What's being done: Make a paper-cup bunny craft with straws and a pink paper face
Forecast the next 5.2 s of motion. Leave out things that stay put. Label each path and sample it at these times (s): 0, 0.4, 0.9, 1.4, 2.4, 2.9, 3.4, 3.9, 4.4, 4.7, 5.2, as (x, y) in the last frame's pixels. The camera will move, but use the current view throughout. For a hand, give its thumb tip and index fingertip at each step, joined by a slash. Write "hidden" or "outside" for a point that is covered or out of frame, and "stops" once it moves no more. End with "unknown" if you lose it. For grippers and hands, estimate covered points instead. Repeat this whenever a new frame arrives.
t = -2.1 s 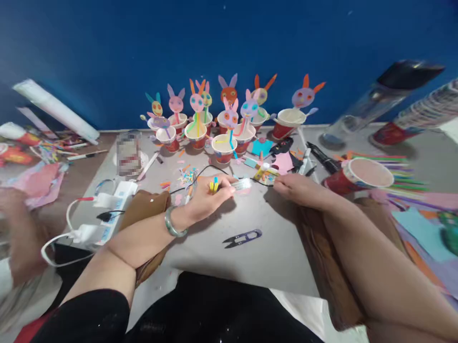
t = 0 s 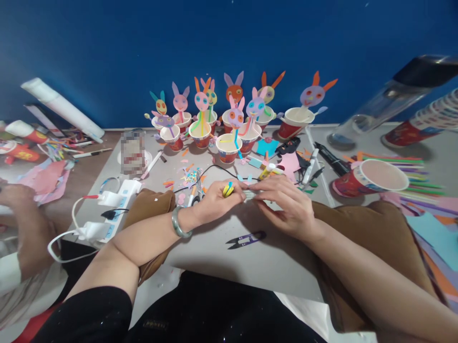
bundle of yellow and blue straws: (228, 191) (226, 183) (222, 195) (225, 196) (231, 207) (231, 199) (231, 201) (230, 204) (231, 201) (231, 204) (234, 205)
small roll of clear tape: (248, 194) (249, 189) (248, 204) (264, 202) (264, 213) (264, 213) (264, 215) stops
left hand: (246, 196)/(240, 204) (237, 190)/(233, 198) (244, 195)/(231, 197) (256, 196)/(243, 189) (242, 206)/(249, 200) (251, 184)/(251, 191) (246, 187)/(249, 190) (250, 187)/(253, 192) (243, 187)/(249, 192) (249, 187)/(250, 194) (250, 187)/(252, 193)
right hand: (256, 201)/(252, 201) (259, 192)/(254, 188) (249, 207)/(243, 188) (255, 198)/(257, 191) (257, 202)/(259, 204) (255, 201)/(257, 203) (253, 202)/(255, 204) stops

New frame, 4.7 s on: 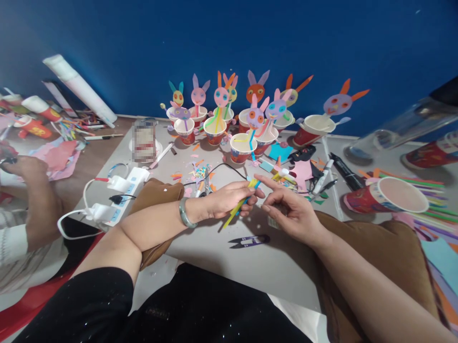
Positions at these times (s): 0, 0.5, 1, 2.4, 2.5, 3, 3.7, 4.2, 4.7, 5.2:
bundle of yellow and blue straws: (240, 204) (243, 205) (240, 199) (255, 196) (256, 196) (258, 195) stops
left hand: (262, 189)/(262, 196) (262, 190)/(263, 196) (255, 191)/(258, 195) (262, 199)/(254, 204) (262, 200)/(254, 203) (261, 200)/(257, 204) (259, 203)/(256, 208) (260, 197)/(258, 200) (256, 202)/(254, 206) (255, 203)/(256, 205)
right hand: (263, 206)/(267, 209) (262, 207)/(268, 211) (263, 207)/(268, 212) (262, 197)/(266, 202) (262, 196)/(268, 200) (261, 197)/(268, 202) (260, 197)/(268, 207) (260, 202)/(266, 207) (260, 199)/(265, 205) (260, 197)/(266, 207)

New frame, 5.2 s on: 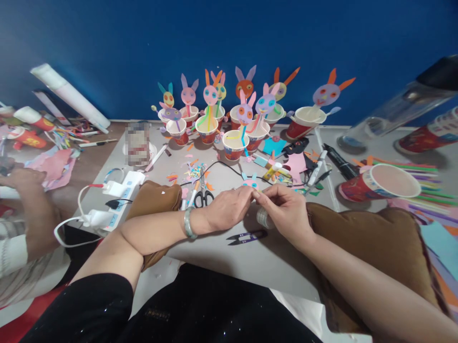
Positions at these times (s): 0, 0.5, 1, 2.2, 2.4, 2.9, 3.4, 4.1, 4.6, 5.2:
bundle of yellow and blue straws: (253, 190) (252, 189) (252, 191) (253, 188) (253, 188) (253, 189) (239, 206) (239, 199) (246, 183) (245, 178)
small roll of clear tape: (263, 217) (264, 216) (268, 212) (267, 204) (266, 203) (268, 204) (271, 203) (267, 192) (268, 188) (263, 191)
left hand: (250, 199)/(251, 201) (253, 193)/(251, 197) (257, 193)/(247, 202) (254, 187)/(244, 200) (255, 187)/(244, 198) (258, 185)/(248, 199) (261, 189)/(253, 203) (257, 184)/(252, 195) (253, 180)/(248, 192) (251, 177)/(242, 191)
right hand: (253, 192)/(260, 202) (249, 194)/(262, 193) (253, 191)/(262, 191) (250, 198)/(261, 190) (249, 197)/(263, 193) (256, 189)/(259, 190) (259, 188)/(260, 192) (254, 192)/(266, 184) (258, 188)/(271, 190) (262, 187)/(264, 205)

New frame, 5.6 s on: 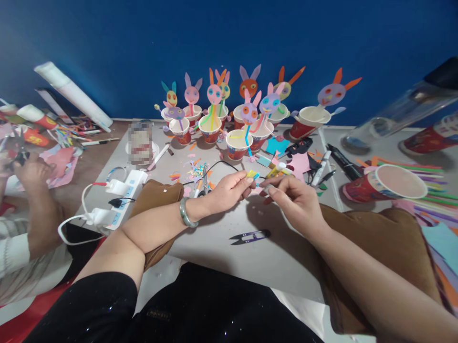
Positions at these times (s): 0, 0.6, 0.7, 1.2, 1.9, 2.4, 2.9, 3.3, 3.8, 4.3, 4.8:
bundle of yellow and blue straws: (250, 178) (255, 188) (255, 188) (250, 194) (246, 203) (248, 203) (245, 195) (247, 197) (249, 204) (249, 213) (248, 217)
small roll of clear tape: (269, 191) (278, 195) (278, 196) (278, 196) (275, 191) (275, 190) (273, 187) (273, 187) (272, 188) (269, 192) (266, 193)
left hand: (257, 178)/(248, 190) (260, 182)/(250, 198) (259, 183)/(250, 199) (260, 180)/(254, 195) (265, 185)/(263, 202) (268, 188)/(263, 207) (261, 179)/(258, 195) (263, 181)/(257, 199) (270, 192)/(265, 213) (271, 203)/(265, 226) (273, 202)/(263, 227)
right hand: (267, 186)/(280, 198) (264, 188)/(267, 190) (262, 187)/(267, 190) (261, 187)/(263, 190) (265, 190)/(258, 184) (266, 193)/(260, 184) (264, 191)/(277, 195) (262, 190)/(284, 198) (269, 195)/(268, 183) (270, 202)/(262, 194) (272, 205)/(264, 203)

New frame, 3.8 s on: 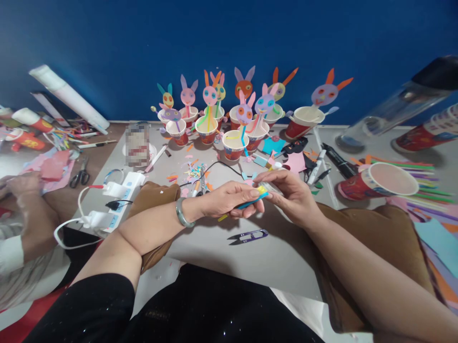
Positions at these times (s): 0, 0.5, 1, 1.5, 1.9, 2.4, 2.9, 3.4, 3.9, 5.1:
bundle of yellow and blue straws: (245, 204) (246, 212) (245, 216) (243, 202) (243, 200) (242, 205) (242, 205) (243, 202) (243, 204) (249, 207)
left hand: (265, 191)/(261, 212) (266, 202)/(261, 226) (268, 201)/(259, 226) (257, 178)/(254, 190) (263, 197)/(253, 194) (263, 195)/(259, 200) (266, 197)/(257, 200) (263, 193)/(255, 195) (263, 196)/(258, 199) (261, 197)/(264, 200)
right hand: (264, 194)/(264, 182) (266, 201)/(257, 194) (268, 204)/(259, 202) (258, 186)/(259, 187) (255, 188)/(258, 190) (256, 187)/(260, 190) (255, 187)/(260, 189) (258, 186)/(260, 189) (258, 186)/(260, 190) (265, 188)/(272, 188)

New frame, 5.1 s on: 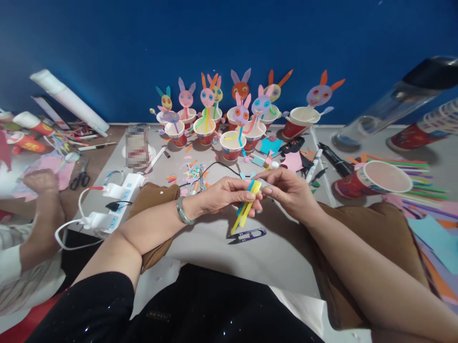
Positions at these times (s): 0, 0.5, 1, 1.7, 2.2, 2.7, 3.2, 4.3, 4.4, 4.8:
bundle of yellow and blue straws: (246, 206) (246, 202) (246, 203) (248, 216) (248, 225) (244, 214) (243, 205) (238, 210) (236, 208) (234, 206)
left hand: (258, 196)/(261, 199) (258, 192)/(260, 194) (258, 193)/(260, 197) (260, 206)/(263, 212) (259, 215)/(262, 224) (256, 205)/(264, 213) (263, 192)/(252, 193) (261, 189)/(251, 193) (263, 190)/(251, 192) (259, 185)/(249, 189)
right hand: (261, 187)/(269, 187) (266, 187)/(273, 196) (260, 185)/(278, 193) (264, 193)/(264, 193) (264, 201)/(257, 194) (261, 194)/(257, 194) (253, 187)/(256, 189) (250, 191)/(255, 184) (250, 191)/(254, 184) (253, 189)/(256, 185)

